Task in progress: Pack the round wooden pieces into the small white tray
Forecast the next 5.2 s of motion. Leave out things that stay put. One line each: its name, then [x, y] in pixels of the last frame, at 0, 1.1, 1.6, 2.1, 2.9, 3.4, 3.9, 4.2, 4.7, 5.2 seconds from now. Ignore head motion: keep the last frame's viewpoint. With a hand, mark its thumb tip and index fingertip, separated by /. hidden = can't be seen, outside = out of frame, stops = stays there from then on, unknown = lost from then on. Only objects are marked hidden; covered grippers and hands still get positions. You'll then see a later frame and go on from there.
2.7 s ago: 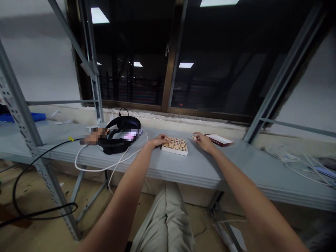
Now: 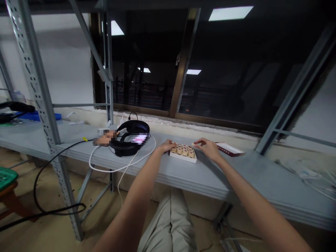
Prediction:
round wooden chess piece: hidden hidden hidden hidden [203, 137] [203, 146] [190, 151] [189, 151] hidden hidden
round wooden chess piece: hidden hidden hidden hidden [210, 137] [210, 137] [210, 137] [210, 137] [208, 143] [206, 148]
left hand: [177, 145]/[173, 142] [176, 144]/[174, 142] [171, 140]/[172, 142] stops
right hand: [193, 145]/[195, 145] [178, 149]/[176, 150] [201, 148]/[201, 147] unknown

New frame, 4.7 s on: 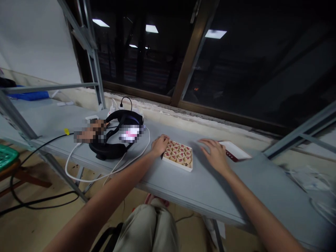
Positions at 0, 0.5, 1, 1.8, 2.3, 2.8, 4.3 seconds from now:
round wooden chess piece: [209, 147] [206, 149] [190, 164] [188, 164] stops
left hand: [167, 138]/[168, 139] [167, 138]/[168, 139] [171, 144]/[172, 138] [81, 144]/[84, 139] [79, 146]/[85, 140] [81, 143]/[87, 139] [84, 137]/[92, 134]
right hand: [201, 147]/[197, 144] [207, 150]/[205, 149] [190, 168]/[189, 166] [193, 169]/[191, 162] stops

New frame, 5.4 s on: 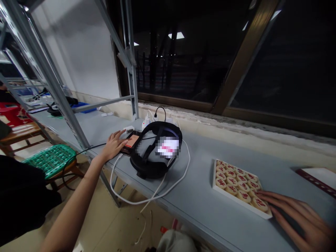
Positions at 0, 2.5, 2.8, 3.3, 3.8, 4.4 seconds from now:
left hand: [127, 140]/[131, 138] [278, 156]/[280, 159] [217, 147]/[220, 150] [217, 154]/[220, 158] stops

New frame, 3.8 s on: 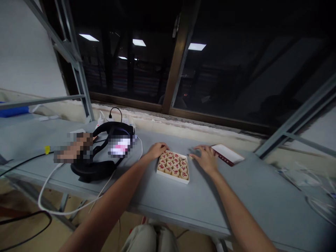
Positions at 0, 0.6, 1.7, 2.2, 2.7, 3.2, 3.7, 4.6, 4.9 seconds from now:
round wooden chess piece: [184, 176] [184, 176] [184, 176] [195, 164] hidden hidden hidden hidden hidden
round wooden chess piece: hidden hidden hidden hidden [183, 164] [194, 169] [196, 166] [200, 164] [200, 164]
right hand: [189, 152]/[191, 150] [188, 158]/[188, 157] [183, 170]/[181, 167] [194, 166]/[194, 165] [187, 168]/[185, 165] [191, 170]/[191, 170] [186, 159]/[184, 157] [199, 154]/[198, 151] [201, 155]/[198, 153]

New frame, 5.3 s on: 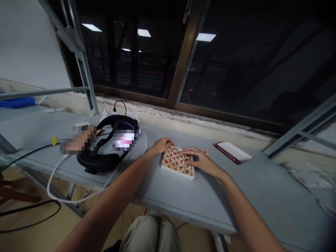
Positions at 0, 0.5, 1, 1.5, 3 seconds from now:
round wooden chess piece: [187, 159] [214, 157] hidden hidden hidden
round wooden chess piece: hidden hidden [184, 159] [193, 154] hidden
right hand: [184, 161]/[179, 155] [210, 156]/[213, 157] [187, 162]/[183, 158] [193, 158]/[191, 156] [198, 158]/[197, 154]

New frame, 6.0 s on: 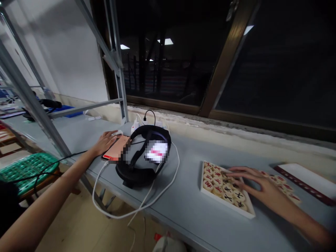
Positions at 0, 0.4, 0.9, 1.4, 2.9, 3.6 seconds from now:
left hand: [116, 137]/[121, 134] [109, 130]/[115, 127] [223, 185]/[225, 180] [209, 155]/[211, 155] [204, 154]/[206, 156] [199, 157]/[201, 158]
right hand: [233, 180]/[226, 176] [231, 185]/[223, 177] [221, 174]/[213, 166] [251, 171]/[247, 168] [221, 179]/[219, 173] [269, 181]/[264, 176]

